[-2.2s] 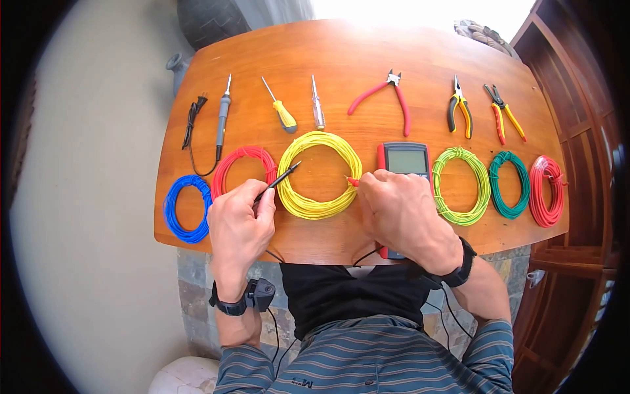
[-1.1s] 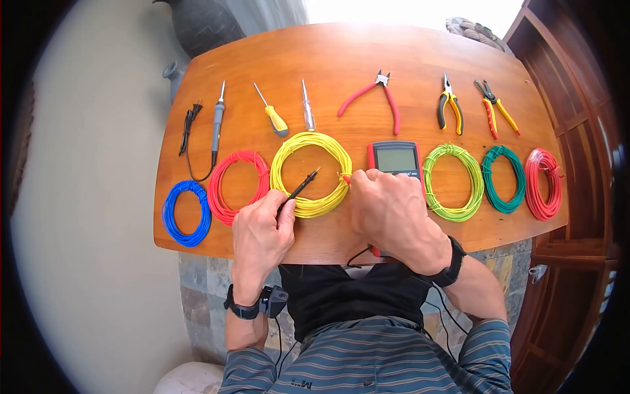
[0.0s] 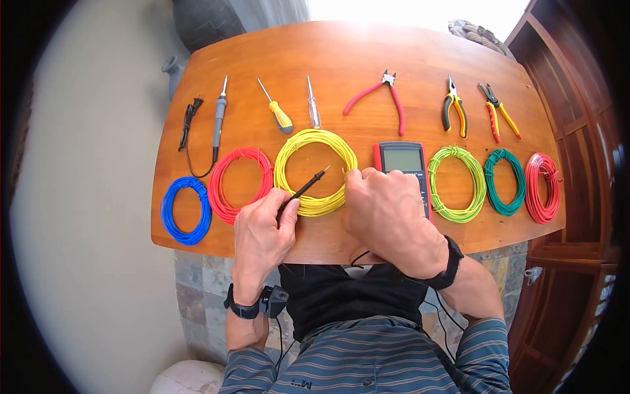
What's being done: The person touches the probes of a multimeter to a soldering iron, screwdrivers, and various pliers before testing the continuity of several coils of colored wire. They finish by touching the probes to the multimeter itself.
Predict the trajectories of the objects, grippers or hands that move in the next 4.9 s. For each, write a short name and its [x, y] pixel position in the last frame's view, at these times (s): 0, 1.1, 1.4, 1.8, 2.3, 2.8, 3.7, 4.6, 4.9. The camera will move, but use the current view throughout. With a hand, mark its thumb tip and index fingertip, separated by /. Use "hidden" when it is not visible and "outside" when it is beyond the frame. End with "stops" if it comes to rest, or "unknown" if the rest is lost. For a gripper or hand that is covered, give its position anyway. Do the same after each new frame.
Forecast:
black multimeter probe: [306, 186] [308, 184] [310, 182] [312, 181] [312, 182] [264, 161] [268, 161] [280, 155] [279, 156]
red multimeter probe: hidden [360, 178] [359, 173] [357, 168] [357, 158] stops
yellow wire coil: [316, 172] [316, 169] [315, 167] [315, 165] [314, 163] [312, 163] [312, 163] [314, 157] [314, 156]
left hand: [295, 202]/[289, 201] [298, 202]/[292, 202] [300, 200]/[293, 201] [300, 197]/[295, 197] [302, 197]/[296, 200] [258, 174]/[254, 179] [261, 175]/[257, 178] [275, 169]/[269, 179] [274, 170]/[269, 174]
right hand: [359, 200]/[364, 196] [372, 201]/[377, 192] [372, 197]/[374, 192] [368, 194]/[370, 185] [367, 170]/[375, 172] [358, 160]/[368, 165] [365, 166]/[366, 161] stops

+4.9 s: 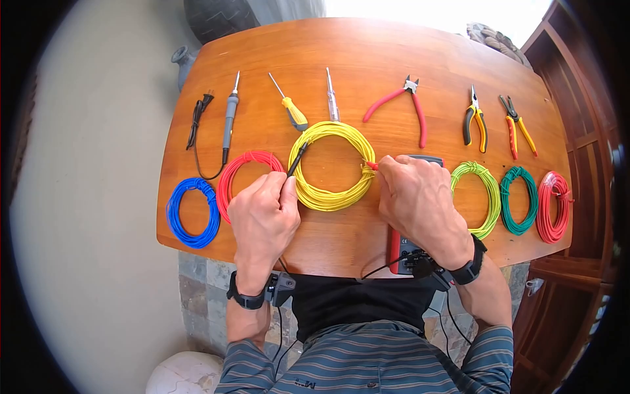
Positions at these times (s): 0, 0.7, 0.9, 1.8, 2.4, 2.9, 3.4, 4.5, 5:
black multimeter probe: [295, 164] [297, 166] [297, 168] [300, 179] [305, 173] [315, 170] [315, 167] [322, 180] [322, 182]
left hand: [289, 179]/[283, 182] [292, 182]/[286, 185] [292, 186]/[286, 190] [287, 197]/[283, 198] [295, 191]/[289, 192] [304, 186]/[299, 183] [303, 183]/[300, 178] [313, 196]/[309, 193] unknown

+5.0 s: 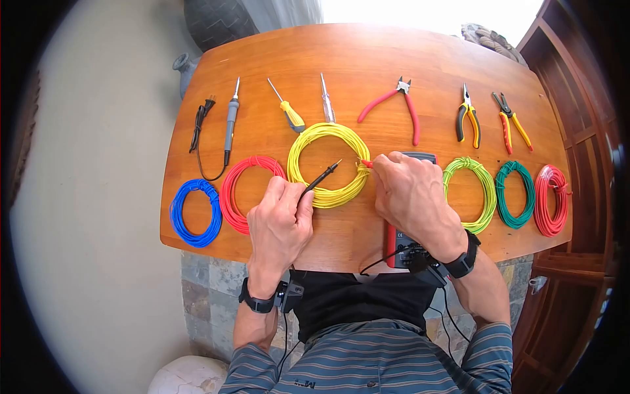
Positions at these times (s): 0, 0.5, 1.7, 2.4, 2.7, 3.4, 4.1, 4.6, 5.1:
red multimeter probe: [368, 164] [368, 164] [369, 164] [369, 164] [368, 165] [369, 165] [373, 179] [454, 350] [445, 254]
right hand: [383, 182]/[379, 170] [381, 176]/[385, 177] [383, 181]/[381, 171] [380, 173]/[385, 177] [381, 174]/[385, 176] [381, 174]/[386, 176] [388, 191]/[395, 191] [455, 357]/[473, 340] unknown

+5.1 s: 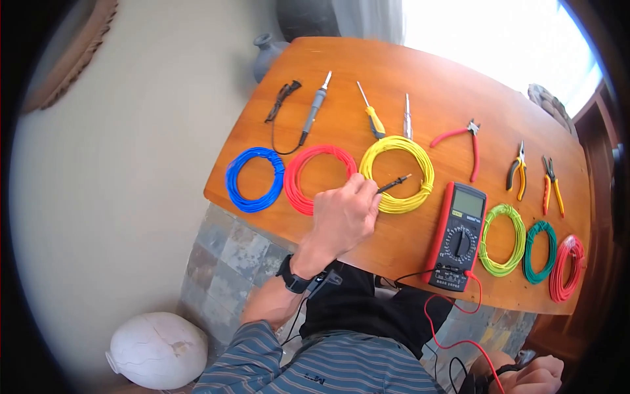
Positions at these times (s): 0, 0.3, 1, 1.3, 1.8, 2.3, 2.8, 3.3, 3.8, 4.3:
black multimeter probe: [389, 186] [389, 187] [373, 155] [351, 114] [309, 81] [332, 98] [333, 96] [324, 87] [345, 79] [367, 81]
red multimeter probe: [501, 253] [496, 219] [481, 163] [419, 120] [369, 95] [361, 97] [366, 83] [347, 84] [380, 89] [402, 86]
left hand: [378, 199]/[371, 196] [379, 199]/[371, 196] [362, 165]/[355, 167] [338, 119]/[331, 121] [297, 84]/[292, 90] [323, 109]/[313, 109] [320, 95]/[314, 100] [312, 84]/[309, 89] [331, 80]/[329, 84] [353, 83]/[350, 86]

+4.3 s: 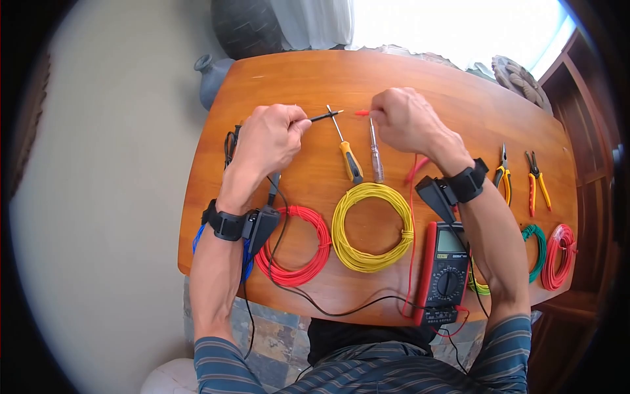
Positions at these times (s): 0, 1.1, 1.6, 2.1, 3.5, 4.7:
black multimeter probe: [321, 117] [402, 141] [433, 141] [432, 140] [530, 179] [533, 166]
red multimeter probe: [364, 113] [455, 135] [460, 145] [471, 147] [550, 191] [559, 177]
left hand: [304, 124]/[302, 126] [388, 139]/[383, 138] [422, 140]/[417, 139] [423, 140]/[414, 138] [523, 178]/[513, 174] [529, 165]/[518, 162]
right hand: [384, 119]/[386, 121] [468, 140]/[467, 142] [471, 153]/[471, 157] [484, 162]/[485, 163] [552, 197]/[547, 203] [557, 184]/[552, 189]

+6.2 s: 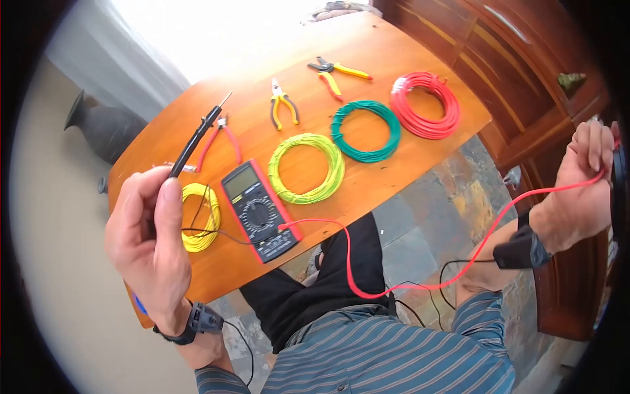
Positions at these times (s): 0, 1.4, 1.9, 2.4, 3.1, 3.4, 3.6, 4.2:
black multimeter probe: [193, 143] [393, 82] [334, 114] [331, 120] [264, 158] [262, 154] [248, 148] [130, 235]
red multimeter probe: hidden [450, 87] [396, 92] [362, 109] [310, 141] [292, 144] [296, 139] [252, 180]
left hand: [169, 179]/[170, 175] [383, 82]/[376, 83] [319, 115]/[314, 116] [316, 124]/[310, 126] [247, 163]/[243, 161] [246, 162]/[243, 161] [231, 158]/[228, 156] [127, 251]/[124, 249]

